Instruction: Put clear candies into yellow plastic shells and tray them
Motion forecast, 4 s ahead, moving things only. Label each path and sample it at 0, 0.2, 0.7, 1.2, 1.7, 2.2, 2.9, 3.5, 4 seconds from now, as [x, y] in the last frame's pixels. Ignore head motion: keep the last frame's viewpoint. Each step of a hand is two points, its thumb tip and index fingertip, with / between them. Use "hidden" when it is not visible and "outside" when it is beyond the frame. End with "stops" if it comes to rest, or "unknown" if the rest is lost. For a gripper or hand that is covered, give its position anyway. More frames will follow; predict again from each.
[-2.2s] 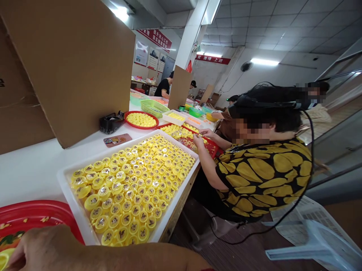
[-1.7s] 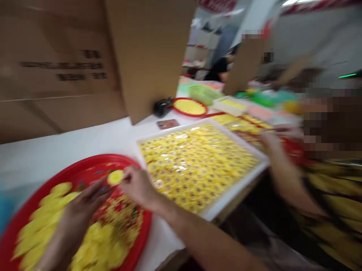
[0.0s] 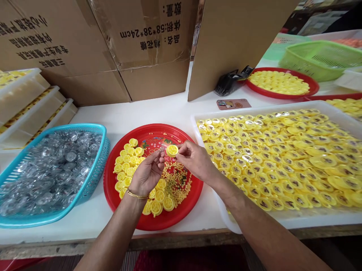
yellow plastic shell: [172, 151] [172, 151] [171, 153] [171, 153] [174, 154] [177, 154] [173, 153] [198, 173] [267, 136]
clear round plastic piece: [162, 150] [163, 149] [170, 152] [171, 152] hidden hidden [173, 152] [198, 171] [268, 134]
left hand: [159, 153]/[162, 149] [161, 153]/[165, 149] [168, 149]/[171, 148] [170, 148]/[171, 149] [175, 148]/[174, 150] [176, 149]/[178, 151] [179, 154]/[175, 149] [202, 177]/[195, 171] [194, 170]/[189, 164]
right hand: [177, 155]/[180, 155] [177, 155]/[180, 156] [176, 157]/[180, 159] [176, 158]/[180, 158] [173, 150]/[170, 149] [177, 149]/[175, 147] [174, 154]/[176, 148] [199, 180]/[199, 166] [277, 128]/[276, 127]

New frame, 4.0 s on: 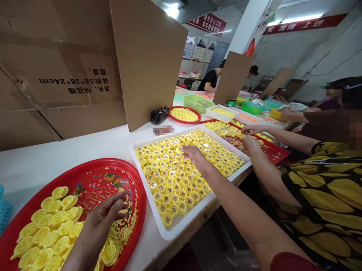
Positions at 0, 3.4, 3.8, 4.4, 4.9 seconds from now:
yellow plastic shell: [179, 151] hidden hidden hidden [79, 193]
left hand: [125, 197]/[127, 192] [126, 209]/[125, 202] [107, 213]/[112, 208] outside outside
right hand: [181, 145]/[181, 144] [177, 141]/[179, 141] [176, 142]/[177, 141] [82, 195]/[69, 198] [83, 193]/[79, 189]

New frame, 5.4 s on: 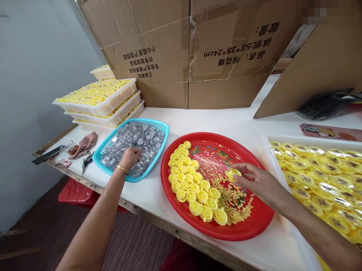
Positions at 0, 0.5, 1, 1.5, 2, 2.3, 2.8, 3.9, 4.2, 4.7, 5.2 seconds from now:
yellow plastic shell: [215, 164] [238, 180] [244, 181] [253, 182] [253, 183] [252, 183] [253, 181] [246, 182] [247, 183] [245, 183] [246, 181]
clear round plastic piece: hidden [144, 150] [213, 161] [235, 166] [242, 170] [242, 171] [253, 179] [246, 181] [247, 183] [245, 182] [247, 178]
left hand: [142, 153]/[144, 154] [148, 150]/[147, 149] [219, 160]/[214, 160] [243, 166]/[237, 162] [241, 168]/[241, 166] [237, 168]/[240, 170] [242, 180]/[252, 182] [252, 187]/[257, 179] [255, 188]/[258, 187] [252, 187]/[256, 182] [249, 185]/[263, 180]

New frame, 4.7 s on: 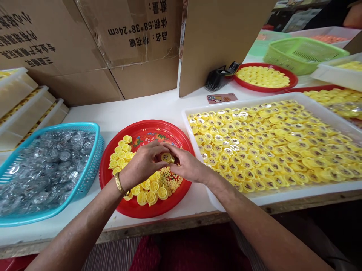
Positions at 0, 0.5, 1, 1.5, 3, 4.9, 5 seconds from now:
yellow plastic shell: [167, 159] [167, 157] [168, 152] [170, 150] [161, 158] hidden hidden
clear round plastic piece: [167, 158] [167, 154] [168, 151] [170, 149] [161, 156] hidden hidden
left hand: [170, 161]/[172, 155] [169, 159]/[177, 151] [168, 152]/[168, 147] [171, 151]/[169, 142] [160, 153]/[159, 165] [128, 160]/[132, 155] [97, 156]/[102, 150]
right hand: [169, 166]/[159, 142] [165, 156]/[164, 136] [166, 157]/[166, 132] [169, 153]/[171, 132] [162, 155]/[167, 153] unknown

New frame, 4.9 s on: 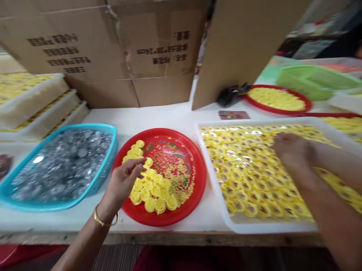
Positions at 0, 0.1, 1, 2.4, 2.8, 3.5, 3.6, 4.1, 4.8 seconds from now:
yellow plastic shell: hidden hidden [163, 159] [178, 160] [176, 159] [177, 158] [177, 158] [172, 169] [170, 172]
clear round plastic piece: hidden hidden hidden hidden hidden [167, 159] [166, 160] [170, 167] [170, 171]
left hand: [143, 164]/[145, 160] [114, 156]/[118, 152] [85, 162]/[86, 165] [164, 170]/[174, 160] [166, 166]/[173, 155] [167, 160]/[167, 155] [165, 161]/[167, 155] [167, 170]/[173, 167] [166, 167]/[170, 168]

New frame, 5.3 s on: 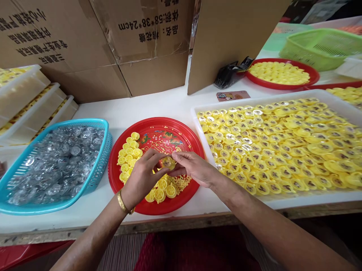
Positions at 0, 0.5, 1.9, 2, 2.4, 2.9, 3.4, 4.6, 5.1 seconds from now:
yellow plastic shell: [168, 163] [168, 161] [171, 155] [172, 155] [171, 158] [176, 158] [287, 120] hidden hidden
clear round plastic piece: [167, 162] [168, 161] [171, 154] [172, 154] [171, 157] [176, 156] [288, 119] hidden hidden
left hand: [169, 167]/[170, 157] [170, 164]/[169, 159] [175, 153]/[174, 157] [173, 151]/[173, 159] [171, 153]/[170, 162] [179, 157]/[179, 161] [169, 158]/[168, 155] [113, 147]/[119, 146] [83, 167]/[88, 163]
right hand: [171, 154]/[166, 160] [173, 152]/[170, 163] [175, 152]/[172, 148] [176, 148]/[172, 147] [173, 144]/[169, 154] [172, 156]/[173, 155] [289, 111]/[285, 111] [167, 133]/[160, 130] [136, 138]/[132, 134]

